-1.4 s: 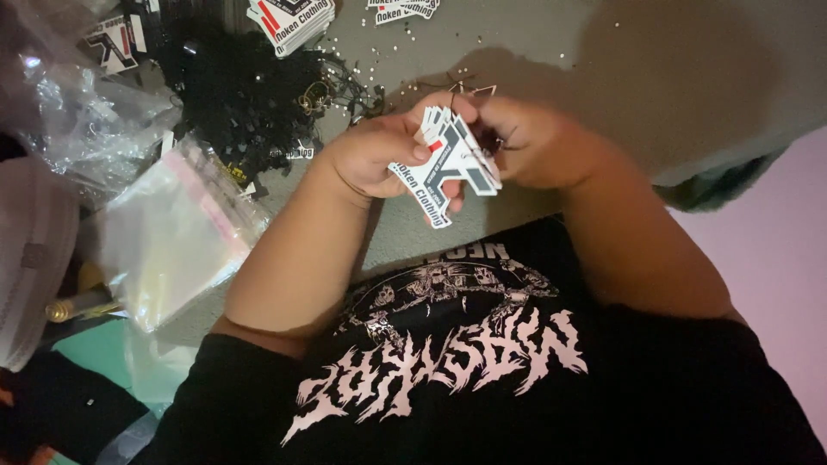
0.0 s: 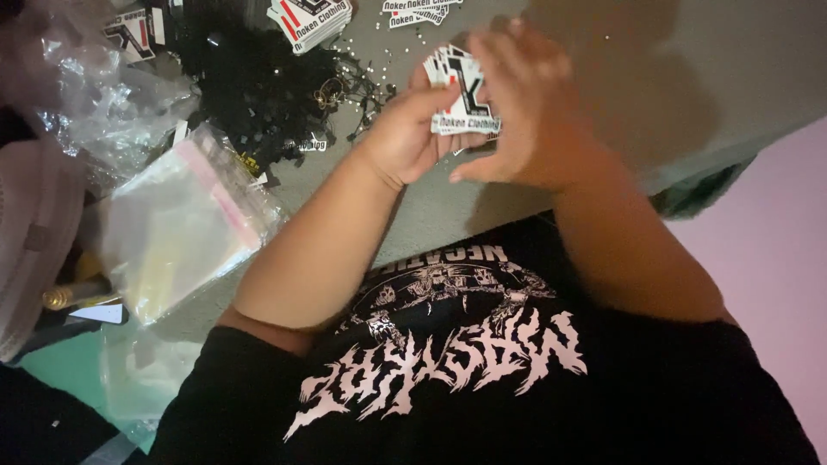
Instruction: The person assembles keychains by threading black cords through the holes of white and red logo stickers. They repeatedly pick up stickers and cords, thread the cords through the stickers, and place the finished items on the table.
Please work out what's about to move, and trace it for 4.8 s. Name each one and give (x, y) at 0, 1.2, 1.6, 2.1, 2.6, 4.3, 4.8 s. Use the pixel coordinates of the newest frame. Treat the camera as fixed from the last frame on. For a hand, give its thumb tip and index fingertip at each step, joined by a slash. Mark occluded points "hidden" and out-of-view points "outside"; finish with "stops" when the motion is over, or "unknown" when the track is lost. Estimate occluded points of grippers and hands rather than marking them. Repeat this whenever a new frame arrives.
thick stack of logo stickers: (461, 93) (465, 117) (434, 75) outside outside outside outside
left hand: (464, 92)/(470, 62) (475, 132)/(473, 62) (447, 78)/(449, 36) (365, 44)/(370, 6) (404, 55)/(418, 36) (412, 68)/(420, 45) (388, 71)/(414, 98)
right hand: (450, 182)/(473, 38) (474, 133)/(454, 86) (452, 120)/(397, 49) outside outside outside unknown

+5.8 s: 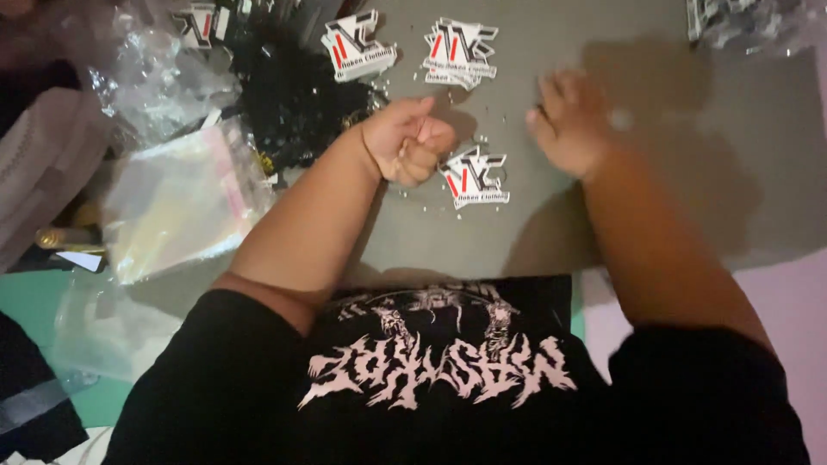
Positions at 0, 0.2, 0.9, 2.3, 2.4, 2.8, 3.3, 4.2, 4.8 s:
small pile of logo stickers: (474, 178) (474, 178) (478, 169) (475, 171) (475, 170) (477, 170) (498, 131) (500, 159) (500, 159)
left hand: (432, 103)/(421, 146) (445, 115)/(433, 151) (386, 211)/(374, 181) (386, 177)/(386, 167) (387, 179)/(387, 168) (410, 207)/(402, 177) (412, 195)/(401, 171) (408, 184)/(396, 153) (400, 174)/(396, 161)
right hand: (532, 114)/(544, 77) (493, 208)/(521, 140) (497, 189)/(506, 172) (493, 189)/(498, 170) (495, 188)/(500, 164) (494, 191)/(500, 180) (519, 147)/(523, 135) (495, 77)/(516, 71) (491, 66)/(489, 75)

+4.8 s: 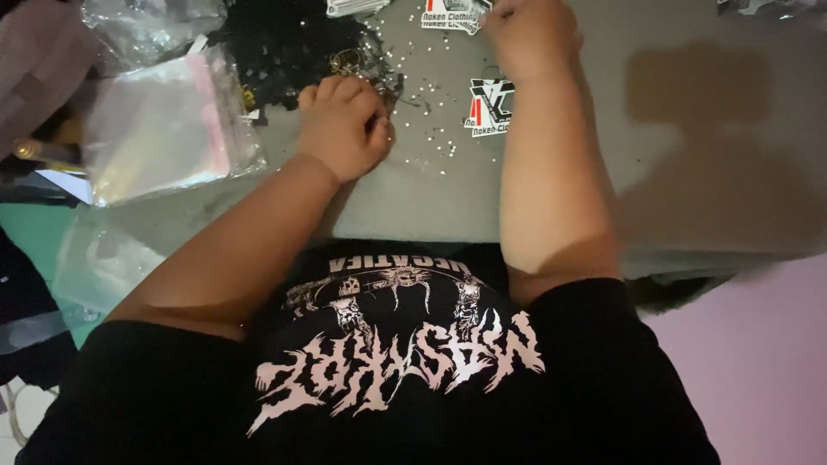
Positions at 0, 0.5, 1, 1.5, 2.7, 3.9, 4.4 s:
white and red logo sticker: (452, 10) (416, 12) (405, 17) (415, 28) (420, 42) (417, 43) (416, 48)
left hand: (382, 125)/(380, 112) (393, 73)/(395, 72) (407, 51)/(407, 23) (410, 38)/(434, 48) (416, 51)/(421, 73) (416, 51)/(420, 18) (412, 49)/(424, 27)
right hand: (490, 15)/(488, 27) (430, 33)/(434, 36) (412, 50)/(427, 63) (445, 36)/(431, 33) (440, 73)/(424, 69) (443, 17)/(443, 21) (440, 21)/(438, 22)

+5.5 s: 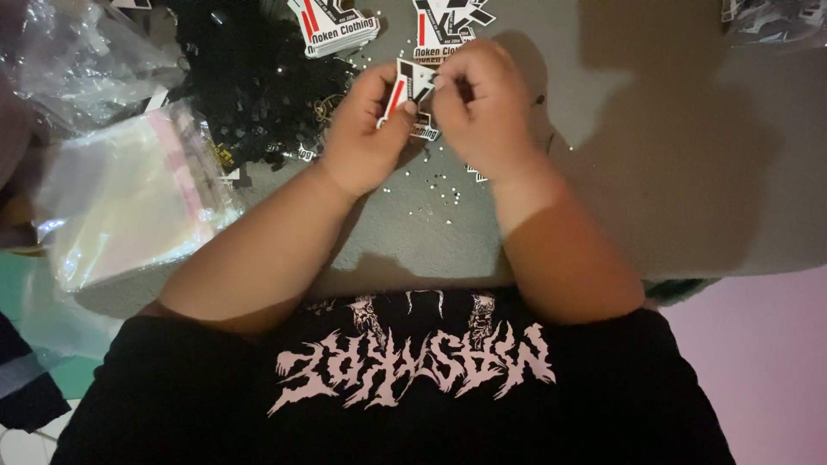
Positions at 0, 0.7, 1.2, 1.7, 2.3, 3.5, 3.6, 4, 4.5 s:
white and red logo sticker: (412, 97) (424, 112) (420, 115) (417, 116) (420, 102) (400, 75) (394, 71) (415, 104) (436, 131)
black cord: hidden hidden hidden hidden hidden (463, 74) (482, 58) (520, 66) (496, 77)
left hand: (408, 108)/(413, 79) (415, 115)/(412, 103) (418, 117)/(410, 112) (416, 117)/(411, 112) (396, 97)/(405, 96) (381, 72)/(379, 77) (373, 63)/(372, 72) (409, 98)/(398, 108) (428, 126)/(421, 129)
right hand: (450, 78)/(446, 88) (450, 78)/(445, 95) (444, 99)/(439, 100) (440, 100)/(438, 102) (450, 85)/(438, 72) (457, 77)/(450, 76) (480, 60)/(475, 57) (555, 55)/(554, 66) (427, 124)/(442, 126)

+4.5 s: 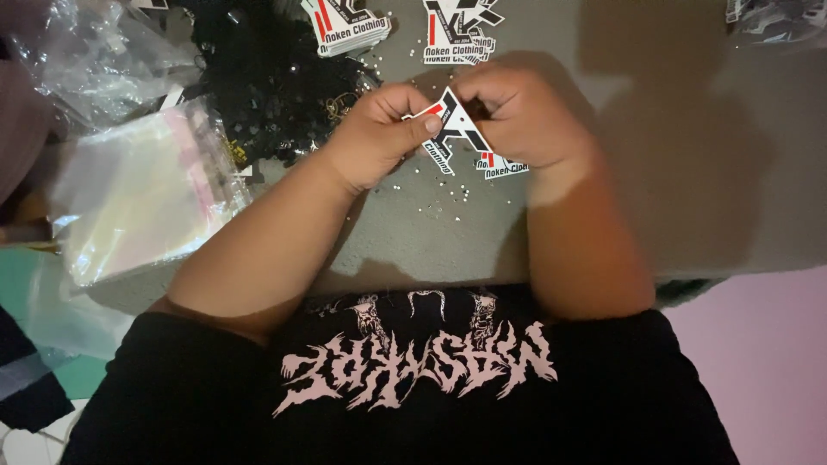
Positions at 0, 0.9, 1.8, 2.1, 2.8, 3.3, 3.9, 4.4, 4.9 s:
white and red logo sticker: (447, 128) (437, 115) (430, 105) (434, 96) (440, 92) (505, 147) stops
white and red logo sticker: hidden hidden hidden hidden hidden hidden (452, 44) (457, 44) (448, 75)
black cord: (508, 74) (469, 90) (497, 56) (506, 46) (469, 83) (517, 108) hidden hidden hidden
left hand: (439, 123)/(432, 127) (432, 114)/(425, 118) (434, 106)/(422, 117) (422, 97)/(408, 112) (418, 87)/(410, 102) (434, 121)/(431, 126) (437, 136)/(438, 128) (435, 124)/(436, 124) (428, 103)/(409, 58)
right hand: (438, 121)/(453, 123) (474, 92)/(478, 104) (449, 96)/(456, 94) (564, 4)/(565, 4) (464, 92)/(462, 93) (544, 124)/(532, 120) (474, 69)/(472, 46) (474, 72)/(479, 58) (467, 88)/(475, 75)

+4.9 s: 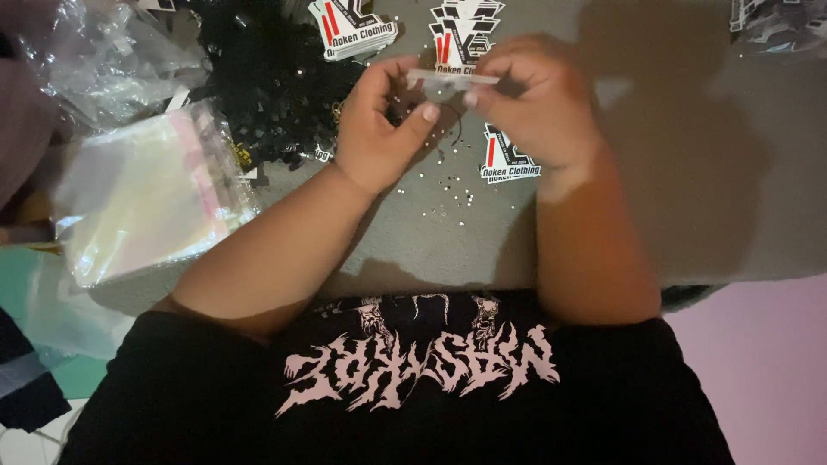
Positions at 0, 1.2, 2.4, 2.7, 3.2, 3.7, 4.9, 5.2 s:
white and red logo sticker: (452, 80) (425, 128) (436, 125) (437, 114) (432, 113) (434, 117) (434, 124) (430, 107)
black cord: hidden hidden hidden (481, 116) (470, 92) (467, 100) (459, 119) (452, 101)
left hand: (433, 108)/(414, 62) (427, 127)/(429, 136) (437, 131)/(443, 139) (437, 123)/(436, 138) (435, 124)/(437, 96) (439, 129)/(436, 96) (435, 151)/(440, 113) (436, 126)/(430, 107)
right hand: (471, 92)/(479, 80) (444, 140)/(465, 148) (451, 136)/(454, 137) (460, 117)/(479, 133) (462, 92)/(459, 86) (460, 97)/(456, 93) (454, 115)/(468, 125) (452, 102)/(443, 99)

